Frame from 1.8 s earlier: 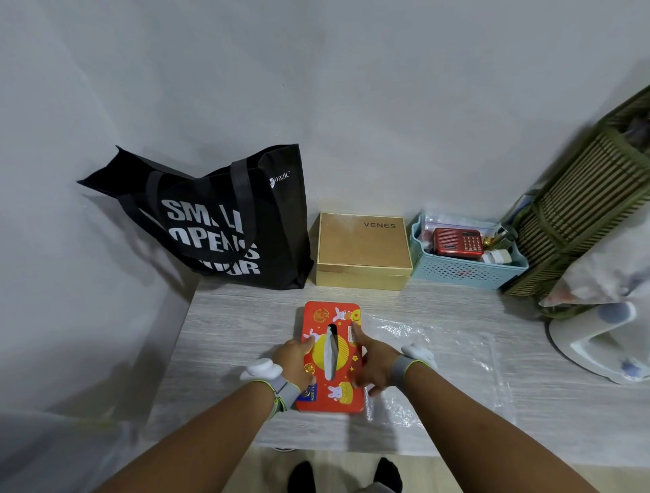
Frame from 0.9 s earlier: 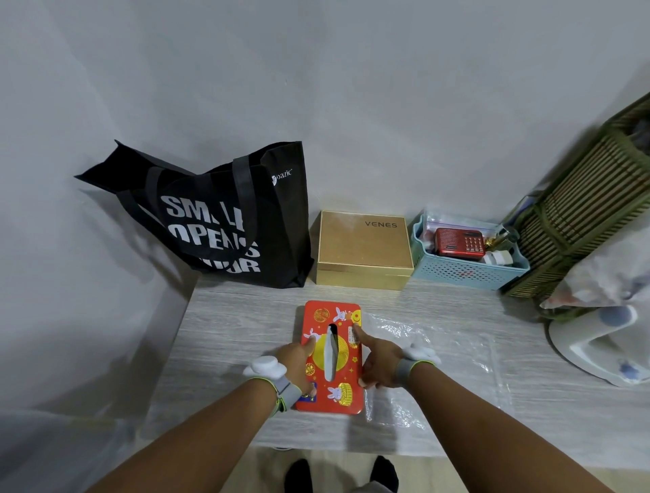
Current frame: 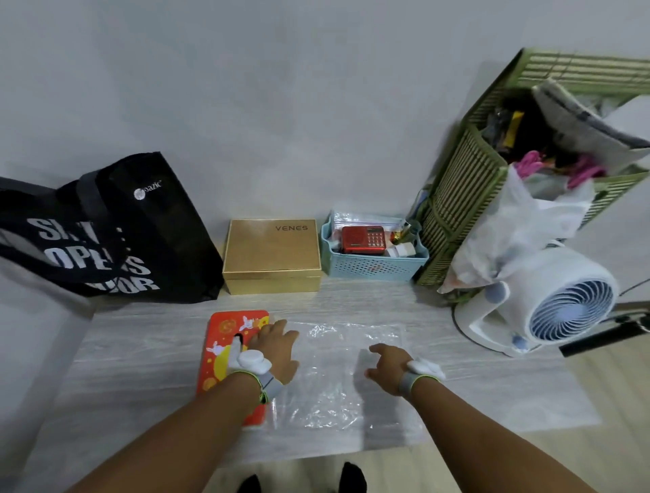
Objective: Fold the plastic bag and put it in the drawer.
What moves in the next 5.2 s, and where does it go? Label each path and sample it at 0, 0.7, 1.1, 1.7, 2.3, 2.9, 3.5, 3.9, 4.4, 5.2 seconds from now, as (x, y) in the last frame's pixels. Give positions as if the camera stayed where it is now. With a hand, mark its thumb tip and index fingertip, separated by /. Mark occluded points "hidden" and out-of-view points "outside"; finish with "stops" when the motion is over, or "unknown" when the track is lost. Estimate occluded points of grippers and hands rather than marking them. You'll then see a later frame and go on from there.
clear plastic bag: (340, 374) (358, 372) (385, 303) (395, 287) (399, 299) (403, 273) (409, 278) (413, 284) (397, 308) (402, 261)
left hand: (294, 361)/(292, 329) (352, 405)/(330, 374) (360, 344)/(356, 323) (345, 254)/(346, 253) (340, 264)/(335, 236) (332, 233)/(327, 247) (337, 245)/(335, 248) (320, 230)/(327, 251) (354, 224)/(349, 243) (365, 261)/(358, 254)
right hand: (360, 370)/(370, 345) (396, 357)/(399, 365) (388, 283)/(387, 287) (406, 258)/(407, 257) (411, 258)/(415, 225) (430, 230)/(425, 244) (446, 216)/(449, 240) (446, 212)/(445, 233) (402, 265)/(398, 220) (409, 230)/(409, 248)

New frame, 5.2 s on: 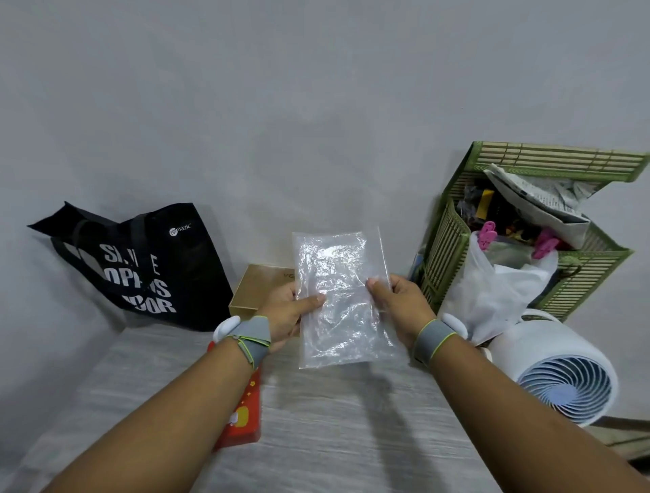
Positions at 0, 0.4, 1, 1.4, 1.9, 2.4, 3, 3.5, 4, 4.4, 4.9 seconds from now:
clear plastic bag: (342, 298) (345, 283) (356, 302) (348, 293) (338, 272) (351, 299) (346, 276) (352, 285) (322, 309) (292, 339) (187, 480)
left hand: (326, 301)/(324, 295) (313, 291)/(319, 287) (308, 290)/(324, 289) (303, 271)/(315, 259) (325, 283)/(314, 269) (328, 288)/(328, 291) (330, 289)/(330, 272) (317, 288)/(326, 282) (285, 308)/(302, 311) (245, 341)/(261, 322) (116, 491)/(128, 478)
right hand: (367, 278)/(369, 295) (376, 292)/(369, 287) (394, 282)/(380, 279) (371, 297)/(378, 272) (363, 283)/(369, 283) (377, 277)/(379, 256) (363, 284)/(358, 274) (371, 279)/(356, 273) (340, 316)/(335, 313) (310, 349)/(308, 344) (213, 488)/(212, 487)

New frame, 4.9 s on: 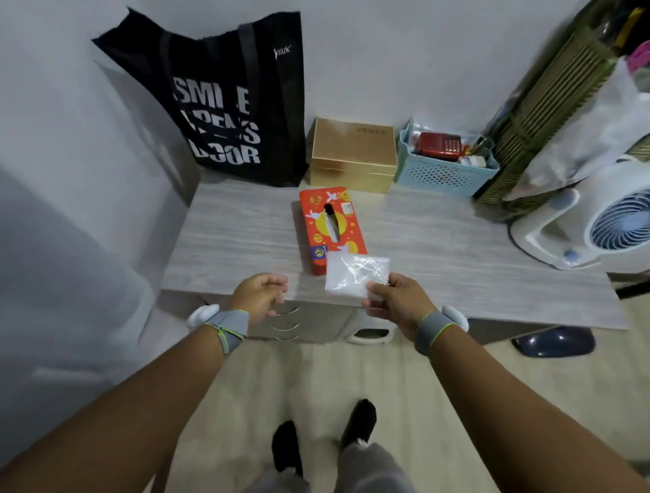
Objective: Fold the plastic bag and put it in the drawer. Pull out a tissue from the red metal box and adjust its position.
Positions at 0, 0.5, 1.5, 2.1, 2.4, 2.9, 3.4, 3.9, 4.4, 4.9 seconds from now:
red metal tissue box: (332, 228) (332, 228) (332, 228) (332, 228) (332, 228) (332, 228) (330, 231) (329, 234) (345, 238) (343, 232)
clear plastic bag: (356, 275) (344, 322) (310, 366) (307, 370) (302, 345) hidden hidden hidden hidden hidden
grey drawer with metal handle: (284, 307) (273, 307) (266, 372) (267, 368) (268, 352) (283, 304) hidden hidden hidden hidden
left hand: (280, 292)/(289, 283) (282, 335)/(280, 309) (257, 405)/(263, 391) (260, 411)/(259, 385) (261, 381)/(260, 358) (286, 291)/(284, 283) (321, 225)/(306, 214) (333, 225)/(306, 206) (337, 229)/(348, 206) (341, 234)/(336, 232)
right hand: (369, 284)/(370, 282) (357, 337)/(354, 331) (328, 362)/(315, 326) (319, 353)/(307, 338) (341, 340)/(333, 336) (359, 287)/(349, 281) (382, 211)/(373, 209) (381, 198)/(369, 196) (381, 242)/(368, 202) (378, 247)/(374, 203)

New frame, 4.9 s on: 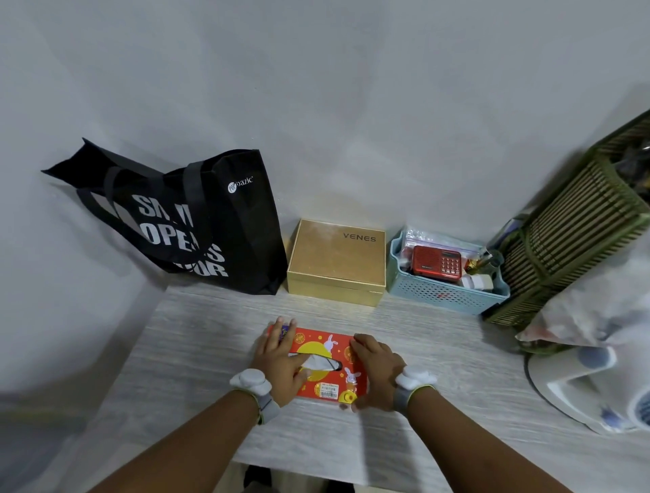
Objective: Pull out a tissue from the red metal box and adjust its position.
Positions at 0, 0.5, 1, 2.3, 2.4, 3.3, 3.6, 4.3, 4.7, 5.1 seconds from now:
white tissue: (318, 363) (318, 363) (318, 363) (329, 362) (332, 363) (308, 359) (307, 358) (315, 369) stops
left hand: (309, 374)/(306, 366) (323, 359)/(313, 358) (317, 361)/(310, 368) (322, 369)/(323, 367) (327, 371)/(330, 365) (299, 374)/(311, 369) (298, 373)/(309, 371) (304, 361)/(321, 354) (306, 367)/(315, 362) (307, 366)/(328, 361)
right hand: (349, 406)/(352, 335) (346, 407)/(352, 339) (347, 408)/(352, 341) (344, 375)/(348, 345) (345, 375)/(346, 352) (320, 370)/(317, 358) (316, 371)/(320, 361) (318, 387)/(321, 379) (322, 388)/(322, 384) (325, 382)/(324, 378)

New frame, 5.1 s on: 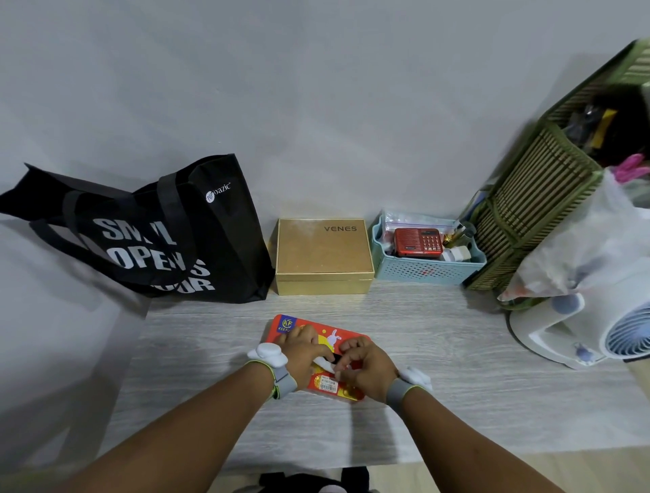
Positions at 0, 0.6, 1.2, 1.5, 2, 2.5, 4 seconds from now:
red metal tissue box: (319, 356) (318, 357) (320, 358) (320, 359) (319, 358) (317, 357) (326, 267)
white tissue: (325, 364) (326, 366) (323, 363) (320, 363) (321, 361) (315, 354) (328, 267)
left hand: (314, 365)/(333, 355) (311, 370)/(307, 364) (306, 358)/(317, 350) (295, 363)/(297, 357) (294, 350)/(311, 344) (286, 338)/(290, 336) (277, 288)/(272, 274)
right hand: (334, 376)/(333, 373) (340, 367)/(340, 368) (343, 366)/(343, 367) (343, 365)/(344, 366) (342, 366)/(343, 366) (342, 361)/(344, 363) (367, 289)/(369, 284)

